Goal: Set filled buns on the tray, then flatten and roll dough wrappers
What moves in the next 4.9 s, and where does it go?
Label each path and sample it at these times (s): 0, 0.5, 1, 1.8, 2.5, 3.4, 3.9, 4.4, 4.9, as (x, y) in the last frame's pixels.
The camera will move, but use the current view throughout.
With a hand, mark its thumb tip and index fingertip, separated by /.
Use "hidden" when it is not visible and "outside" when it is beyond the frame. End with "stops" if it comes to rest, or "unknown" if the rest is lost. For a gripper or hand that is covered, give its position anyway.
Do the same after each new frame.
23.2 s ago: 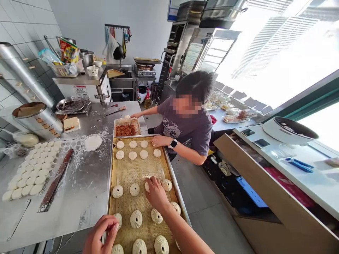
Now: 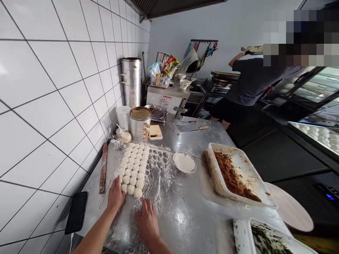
white dough piece: (138, 193) (153, 221) (167, 225) (179, 233) (189, 203) (189, 203) (189, 203) hidden hidden
white dough piece: (119, 185) (119, 202) (155, 214) (152, 217) (177, 203) stops
white dough piece: (131, 189) (131, 189) (131, 189) (131, 189) (135, 202) (167, 209) (189, 213) (189, 206) (189, 206)
white dough piece: (124, 188) (124, 188) (124, 188) (124, 188) (124, 198) (157, 208) (180, 215) stops
white dough piece: hidden hidden hidden hidden hidden hidden (123, 178) (124, 190) (131, 204)
white dough piece: hidden hidden hidden hidden hidden hidden (142, 184) (144, 195) (155, 224)
left hand: (120, 190)/(119, 176) (122, 203)/(118, 198) (151, 216)/(158, 210) (147, 218)/(149, 214) (129, 200)/(130, 192) (141, 218)/(143, 204) (146, 203)/(147, 197) (124, 193)/(125, 187) (128, 202)/(130, 198)
right hand: (142, 213)/(141, 201) (153, 216)/(152, 212) (165, 222)/(164, 219) (180, 233)/(177, 227) (139, 206)/(138, 198) (156, 228)/(156, 212) (185, 211)/(182, 207) (144, 201)/(142, 192) (157, 225)/(154, 215)

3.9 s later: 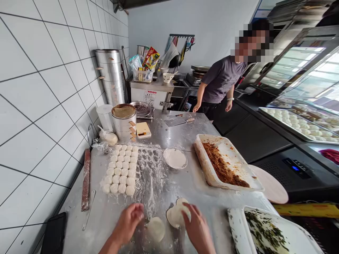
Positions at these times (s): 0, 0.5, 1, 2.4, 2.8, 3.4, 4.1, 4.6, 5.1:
white dough piece: (183, 212) (182, 205) stops
white dough piece: (106, 188) (110, 202) (119, 217) hidden (117, 243) (169, 227) stops
white dough piece: (130, 190) (133, 203) (149, 235) hidden outside (184, 222) stops
white dough piece: (114, 188) (114, 188) (114, 188) (114, 188) (114, 188) (117, 211) (116, 234) (134, 217) (148, 203)
white dough piece: (122, 188) (122, 188) (122, 188) (122, 188) (122, 188) (130, 209) (150, 249) (153, 247) (155, 245)
left hand: (136, 213)/(137, 206) (110, 206)/(111, 198) (116, 215)/(118, 209) (126, 228)/(122, 211) (118, 240)/(115, 239) (112, 215)/(117, 205) (115, 232)/(120, 224) unknown
right hand: (180, 213)/(176, 209) (135, 209)/(131, 200) (150, 235)/(146, 224) (147, 244)/(150, 221) outside/(159, 253) (129, 217)/(128, 208) (143, 247)/(146, 242) (140, 231)/(140, 220) (157, 240)/(155, 231)

